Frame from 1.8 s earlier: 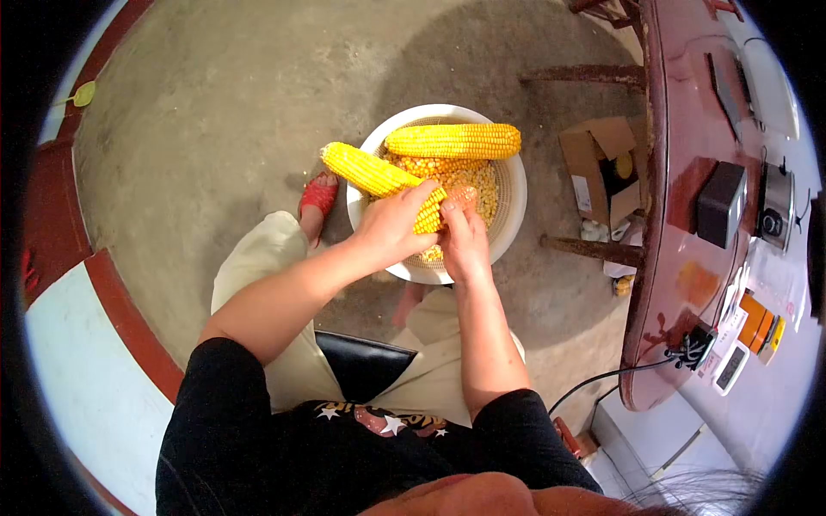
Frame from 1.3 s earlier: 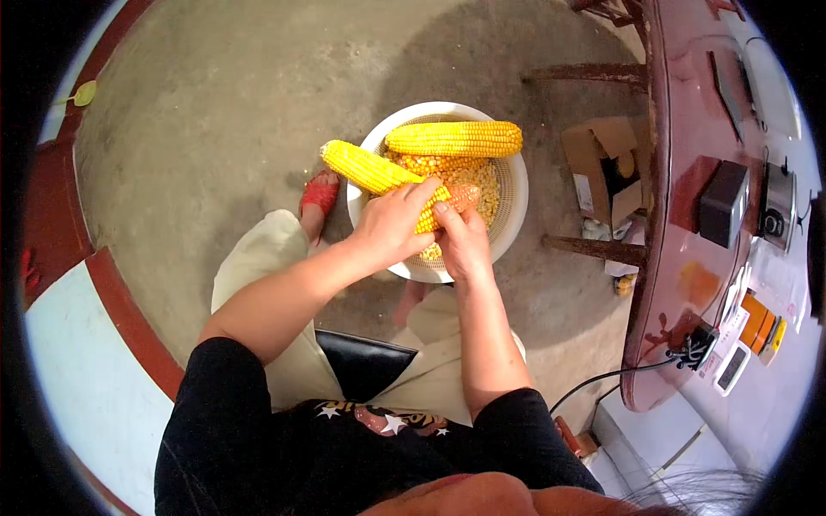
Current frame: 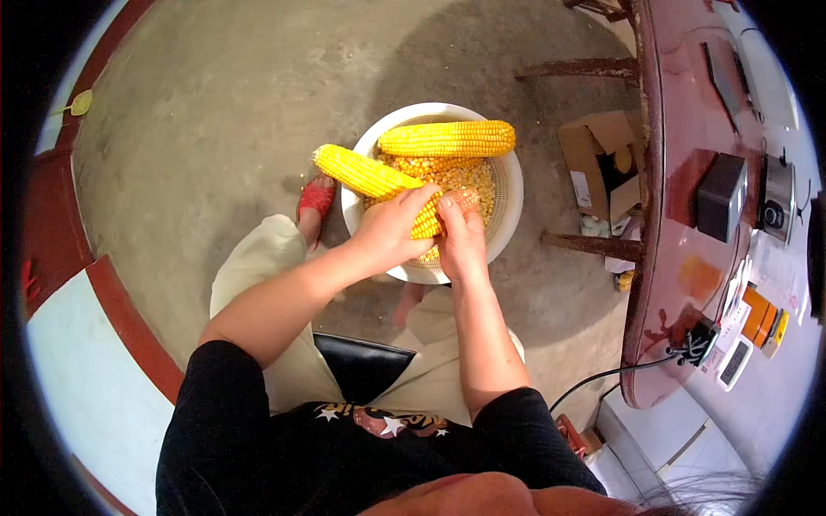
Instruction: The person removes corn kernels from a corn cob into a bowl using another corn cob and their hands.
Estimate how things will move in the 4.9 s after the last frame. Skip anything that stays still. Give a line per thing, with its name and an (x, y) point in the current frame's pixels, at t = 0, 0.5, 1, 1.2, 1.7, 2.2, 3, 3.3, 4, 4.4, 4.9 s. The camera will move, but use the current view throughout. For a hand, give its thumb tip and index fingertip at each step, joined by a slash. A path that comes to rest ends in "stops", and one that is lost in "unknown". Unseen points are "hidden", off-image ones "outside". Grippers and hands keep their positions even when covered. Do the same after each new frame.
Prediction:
partly shelled corn cob with reddish core: (444, 210) (439, 198) (440, 204) (435, 194) (439, 199) (438, 202) (437, 198) (439, 205) (436, 196) (440, 208) (439, 204)
left hand: (430, 240)/(433, 185) (425, 228)/(428, 173) (426, 234)/(433, 180) (428, 227)/(424, 170) (439, 235)/(427, 175) (432, 230)/(428, 175) (429, 228)/(418, 176) (435, 241)/(426, 184) stops
right hand: (446, 197)/(436, 191) (445, 204)/(435, 183) (436, 202)/(434, 187) (444, 206)/(437, 182) (446, 194)/(441, 190) (431, 201)/(435, 186) (439, 195)/(432, 186) (435, 199)/(438, 186) (448, 194)/(434, 186) (445, 193)/(441, 190) (426, 203)/(438, 185)

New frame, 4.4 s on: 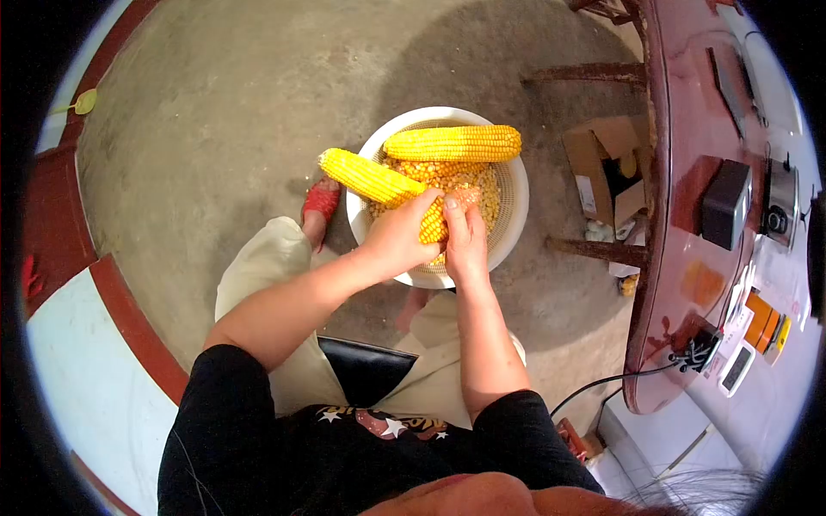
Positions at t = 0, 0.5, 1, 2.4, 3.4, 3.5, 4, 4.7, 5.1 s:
right hand: (451, 199)/(447, 195) (432, 208)/(444, 189) (435, 209)/(443, 188) (447, 200)/(443, 194) (450, 204)/(447, 198) (453, 200)/(443, 193) (449, 202)/(447, 193) stops

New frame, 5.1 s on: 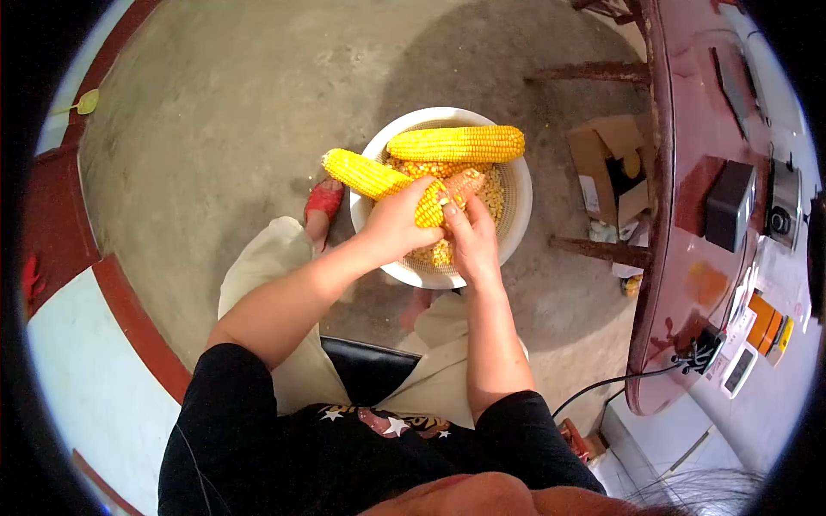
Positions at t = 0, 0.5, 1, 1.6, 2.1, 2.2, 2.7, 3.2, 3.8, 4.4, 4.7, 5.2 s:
left hand: (438, 231)/(430, 177) (445, 228)/(434, 179) (442, 235)/(437, 180) (444, 242)/(440, 189) (438, 236)/(446, 188) (437, 236)/(444, 188) (440, 234)/(437, 178) (441, 236)/(443, 182) (447, 238)/(438, 186) (442, 234)/(438, 182) stops

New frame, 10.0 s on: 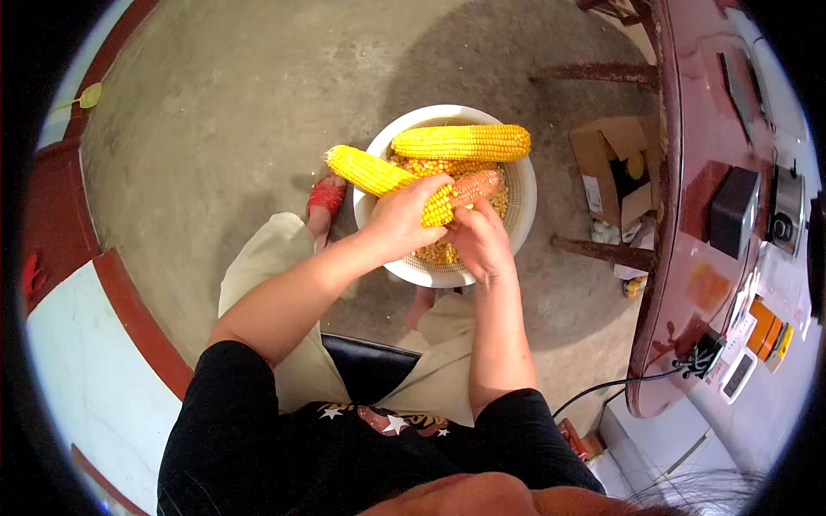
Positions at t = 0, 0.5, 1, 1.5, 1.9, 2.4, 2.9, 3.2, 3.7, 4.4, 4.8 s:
left hand: (446, 229)/(447, 180) (444, 231)/(444, 177) (452, 242)/(449, 183) (444, 234)/(447, 183) (446, 232)/(447, 181) (447, 231)/(445, 182) (447, 231)/(444, 180) (447, 250)/(449, 187) (443, 241)/(449, 180) stops
right hand: (464, 201)/(453, 188) (460, 203)/(452, 187) (465, 196)/(458, 186) (447, 201)/(451, 187) (461, 199)/(452, 185) (460, 199)/(451, 191) (459, 201)/(451, 186) (459, 194)/(450, 188) (449, 199)/(453, 185) (459, 198)/(451, 192) (446, 201)/(445, 190)

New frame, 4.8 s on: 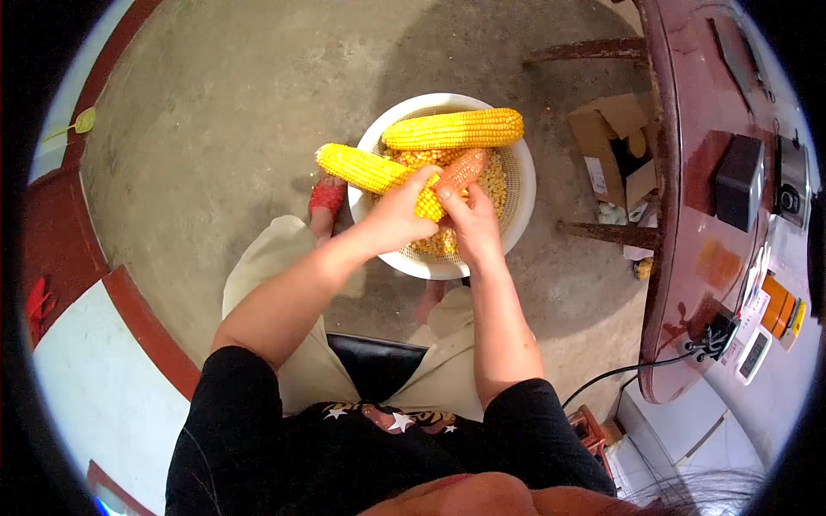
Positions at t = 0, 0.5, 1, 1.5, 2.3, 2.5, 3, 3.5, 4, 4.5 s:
partly shelled corn cob with reddish core: (450, 184) (451, 184) (451, 186) (455, 191) (449, 186) (446, 187) (454, 203) (457, 208) stops
left hand: (439, 230)/(439, 174) (434, 225)/(438, 168) (436, 224)/(437, 169) (444, 226)/(440, 177) (444, 224)/(438, 177) (445, 228)/(435, 182) (458, 220)/(462, 204) (447, 195)/(447, 187) (455, 206)/(455, 199) (452, 207)/(450, 204)
right hand: (440, 191)/(439, 180) (444, 189)/(441, 177) (445, 185)/(440, 179) (448, 180)/(449, 181) (438, 184)/(444, 185) (454, 183)/(453, 191) (471, 174)/(460, 172) (472, 176)/(470, 175) (474, 176)/(476, 173) (465, 179)/(475, 175)

